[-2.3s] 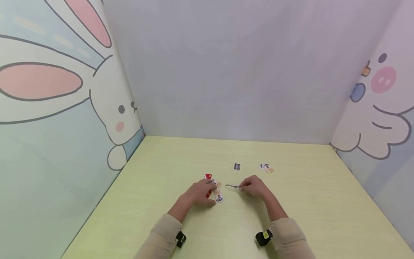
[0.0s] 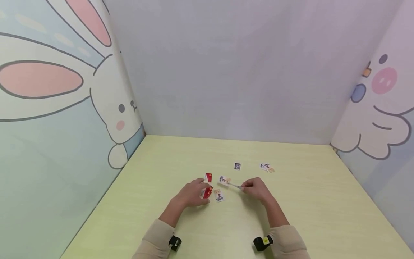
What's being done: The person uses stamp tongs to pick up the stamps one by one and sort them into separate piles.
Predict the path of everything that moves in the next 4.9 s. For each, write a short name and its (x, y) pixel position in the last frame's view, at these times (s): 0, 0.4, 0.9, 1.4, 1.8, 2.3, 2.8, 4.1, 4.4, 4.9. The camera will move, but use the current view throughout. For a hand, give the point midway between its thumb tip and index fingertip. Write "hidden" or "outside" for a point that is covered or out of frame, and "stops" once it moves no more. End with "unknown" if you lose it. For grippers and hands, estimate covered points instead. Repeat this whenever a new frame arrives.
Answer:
metal stamp tongs: (236, 186) (242, 186) (250, 185) (258, 183) (263, 181) (267, 179) (274, 177) (279, 182) (280, 184) (268, 186)
white and tan illustrated stamp: (224, 181) (230, 180) (239, 177) (246, 175) (252, 174) (256, 170) (264, 168) stops
right hand: (243, 192) (249, 191) (258, 190) (266, 189) (271, 189) (276, 186) (283, 185) (289, 190) (289, 192) (277, 194)

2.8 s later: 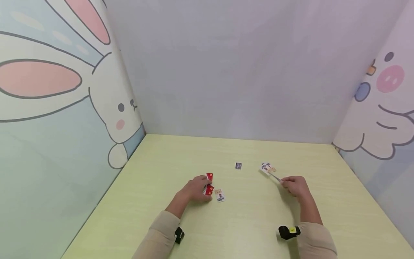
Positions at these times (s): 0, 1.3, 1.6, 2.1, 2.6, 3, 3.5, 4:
metal stamp tongs: (276, 178) (281, 183) (282, 185) (269, 186) (257, 189) (250, 188) (240, 186) (232, 184)
right hand: (285, 185) (291, 191) (291, 193) (279, 194) (267, 196) (259, 195) (248, 192) (240, 190)

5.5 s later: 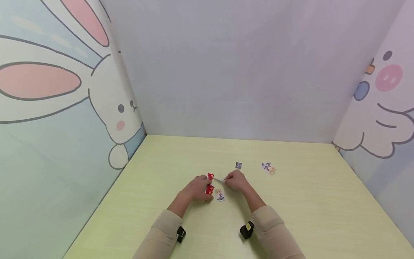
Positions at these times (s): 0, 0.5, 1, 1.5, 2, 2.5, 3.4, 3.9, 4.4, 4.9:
metal stamp tongs: (220, 180) (221, 179) (221, 178) (221, 180) (222, 180) (222, 174) (222, 171) (223, 171) (224, 174) (225, 176)
red and white stamp: (210, 176) (210, 177) (210, 178) (210, 179) (211, 179) (211, 170) stops
left hand: (212, 193) (212, 193) (211, 194) (211, 194) (210, 193) (210, 199) (209, 207) (208, 209) (206, 213) (206, 213)
right hand: (226, 185) (226, 183) (227, 182) (226, 183) (228, 183) (227, 177) (228, 175) (227, 176) (230, 180) (231, 183)

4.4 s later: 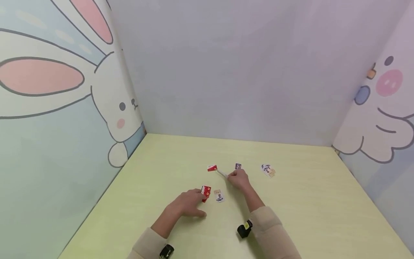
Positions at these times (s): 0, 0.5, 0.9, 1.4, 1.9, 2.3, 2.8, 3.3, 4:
metal stamp tongs: (223, 175) (224, 177) (224, 180) (220, 187) (217, 192) (216, 195) (216, 198) (218, 193) (225, 186)
red and white stamp: (206, 195) (206, 195) (206, 195) (206, 195) (206, 195) (206, 195) (206, 195) (206, 193) (213, 183)
right hand: (230, 181) (231, 184) (230, 187) (227, 193) (223, 198) (222, 201) (222, 202) (226, 199) (231, 191)

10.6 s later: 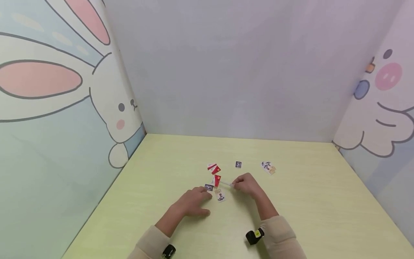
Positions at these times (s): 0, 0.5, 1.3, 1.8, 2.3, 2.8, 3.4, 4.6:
metal stamp tongs: (227, 184) (228, 180) (227, 173) (226, 171) (227, 171) (228, 173) (228, 173) (232, 191)
red and white stamp: (216, 181) (217, 175) (217, 168) stops
left hand: (210, 208) (215, 211) (221, 215) stops
right hand: (235, 189) (235, 185) (235, 178) (233, 175) (233, 178) (234, 178) (235, 180) (240, 196)

